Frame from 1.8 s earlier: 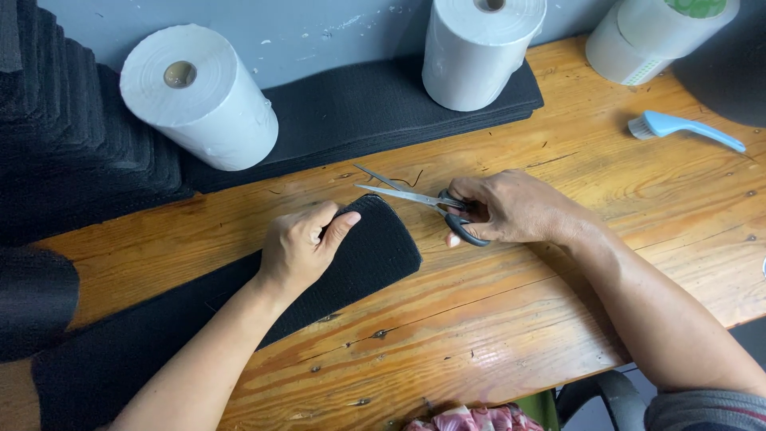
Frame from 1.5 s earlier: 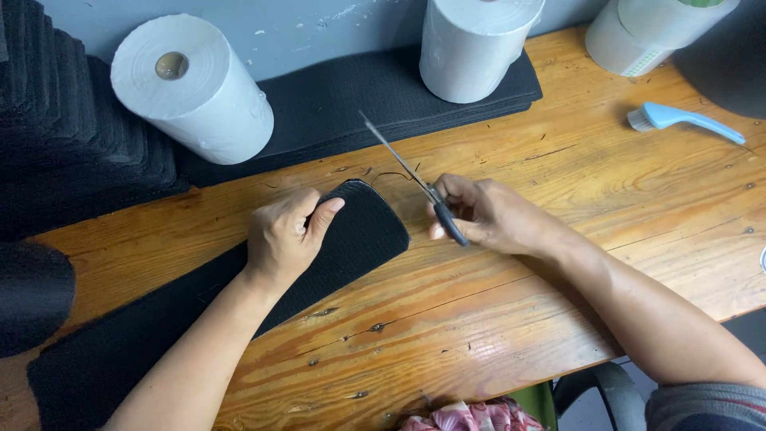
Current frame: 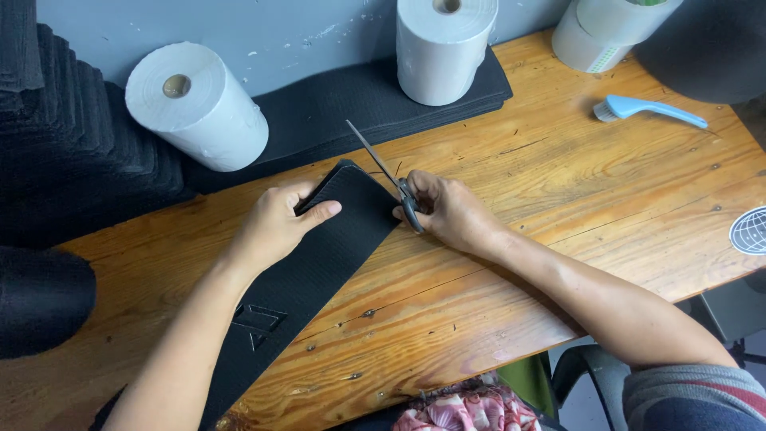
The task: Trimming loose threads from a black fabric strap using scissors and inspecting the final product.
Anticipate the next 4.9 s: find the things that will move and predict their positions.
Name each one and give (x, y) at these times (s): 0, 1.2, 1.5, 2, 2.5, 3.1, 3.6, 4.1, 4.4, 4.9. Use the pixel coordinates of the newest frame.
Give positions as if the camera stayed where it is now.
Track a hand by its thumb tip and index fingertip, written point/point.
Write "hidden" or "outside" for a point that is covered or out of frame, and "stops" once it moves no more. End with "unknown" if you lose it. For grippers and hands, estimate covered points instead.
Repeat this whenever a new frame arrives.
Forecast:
black-handled scissors: (400, 188) (419, 156) (402, 165) (387, 200) (383, 203) stops
left hand: (338, 199)/(311, 216) (329, 202)/(313, 202) (325, 200)/(312, 197) (304, 183)/(290, 191) stops
right hand: (396, 217)/(412, 212) (395, 196)/(404, 194) (387, 211)/(396, 208) (386, 234)/(407, 228) (385, 240)/(406, 229) (382, 239)/(405, 229) (382, 238)/(401, 239) (373, 239)/(392, 250) (377, 242)/(393, 248) (380, 242)/(397, 255)

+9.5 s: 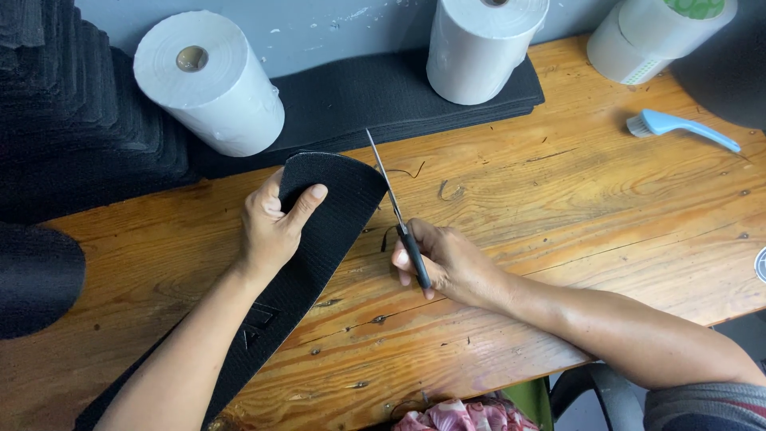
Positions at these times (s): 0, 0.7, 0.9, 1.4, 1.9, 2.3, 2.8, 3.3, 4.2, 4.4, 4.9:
black-handled scissors: (397, 213) (398, 214) (398, 214) (420, 182) (429, 163) (432, 166) (420, 171) (412, 172) (415, 192) (415, 194) (413, 207)
black fabric strap with logo: (254, 324) (253, 324) (252, 324) (255, 324) (256, 322) (261, 323) (262, 324) (262, 323) (249, 302) (246, 294) (238, 289)
left hand: (322, 181)/(314, 186) (322, 181)/(314, 181) (326, 181)/(316, 184) (324, 182)/(318, 185) (326, 185)/(322, 185) (339, 191)/(326, 187) (346, 195)/(326, 195) (355, 198)/(335, 197) (365, 172)/(364, 183) (362, 171)/(365, 183) (360, 186)/(357, 188)
right hand: (391, 256)/(404, 262) (392, 258)/(401, 261) (391, 258)/(403, 260) (409, 228)/(419, 230) (412, 209)/(420, 206) (426, 198)/(440, 190) (426, 202)/(441, 192) (405, 217)/(409, 200) (407, 223)/(418, 219) (407, 224)/(418, 220) (406, 236)/(418, 228)

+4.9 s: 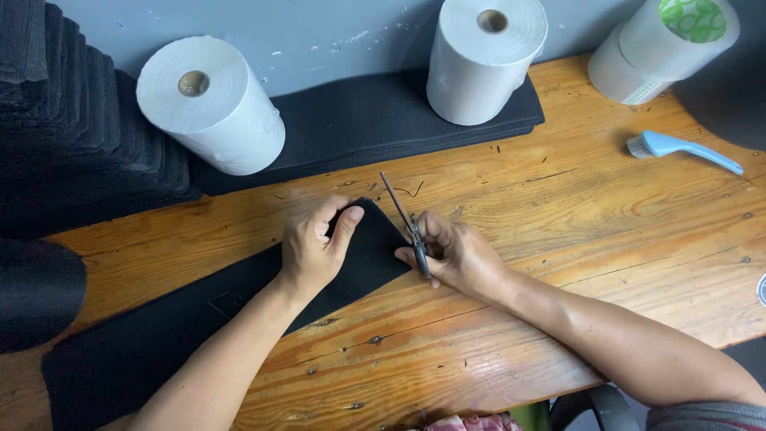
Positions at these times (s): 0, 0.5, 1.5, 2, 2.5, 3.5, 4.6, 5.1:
black-handled scissors: (410, 227) (410, 241) (408, 236) (405, 234) (405, 223) (497, 174) (505, 184) (505, 184)
black fabric strap with logo: (233, 311) (231, 312) (237, 313) (239, 311) (236, 313) (239, 322) (318, 264) (380, 211)
left hand: (357, 208)/(354, 209) (350, 207)/(353, 206) (362, 213)/(362, 212) (362, 212)/(359, 211) (368, 215)/(356, 206) (362, 203)/(358, 207) (335, 227)/(325, 197) (205, 271)/(187, 260)
right hand: (403, 257)/(415, 248) (404, 263)/(420, 258) (408, 264)/(422, 256) (406, 265)/(420, 259) (419, 253)/(430, 244) (531, 166)/(538, 160) (472, 188)/(484, 194) (568, 137)/(560, 139)

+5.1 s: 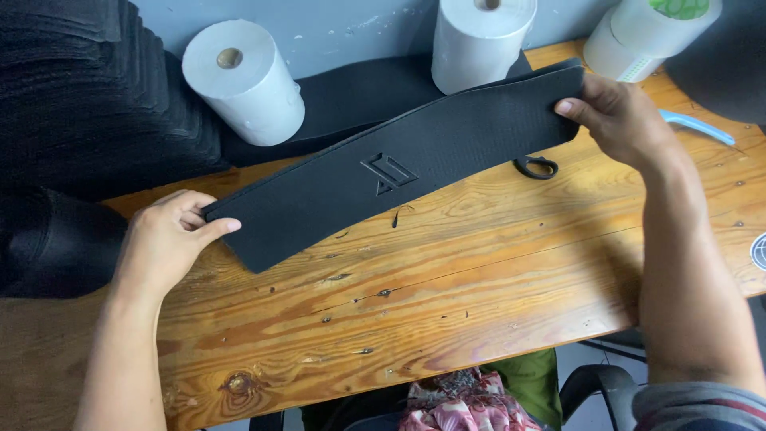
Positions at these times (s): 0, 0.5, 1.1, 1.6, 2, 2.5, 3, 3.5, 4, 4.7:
black fabric strap with logo: (389, 174) (388, 178) (384, 176) (385, 176) (360, 183) stops
left hand: (235, 225)/(220, 215) (210, 205)/(200, 202) (206, 202)/(193, 208) (204, 198)/(194, 202) (174, 195)/(172, 191) (185, 193)/(177, 197) (179, 195)/(179, 197) (177, 194)/(176, 197) (171, 197)/(172, 200) (172, 202)/(172, 201)
right hand: (560, 106)/(553, 109) (551, 133)/(544, 135) (551, 139)/(544, 134) (547, 138)/(546, 137) (528, 154)/(562, 162) (519, 155)/(532, 160) (529, 136)/(529, 138) (537, 132)/(548, 148) (538, 131)/(551, 141) (544, 135)/(544, 141)

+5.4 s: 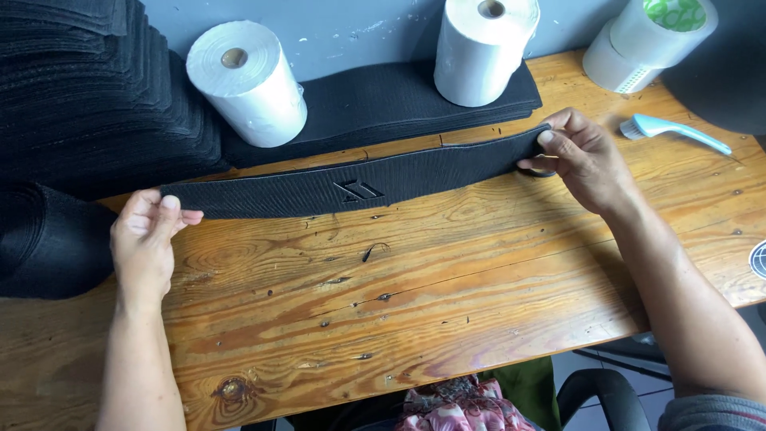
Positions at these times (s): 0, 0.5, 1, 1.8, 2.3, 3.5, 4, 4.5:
black fabric strap with logo: (357, 189) (357, 183) (355, 185) (374, 182) (380, 195) (317, 229) (323, 150) (352, 165)
left hand: (170, 198)/(173, 198) (168, 197)/(165, 202) (163, 196)/(163, 202) (184, 200)/(181, 210) (186, 238)/(183, 251) (384, 131)/(378, 129) outside (189, 129)/(210, 120)
right hand: (545, 137)/(548, 137) (546, 133)/(552, 141) (543, 134)/(548, 140) (558, 119)/(564, 126) (568, 108)/(575, 117) (487, 94)/(482, 85) (383, 264)/(373, 243) (492, 187)/(501, 175)

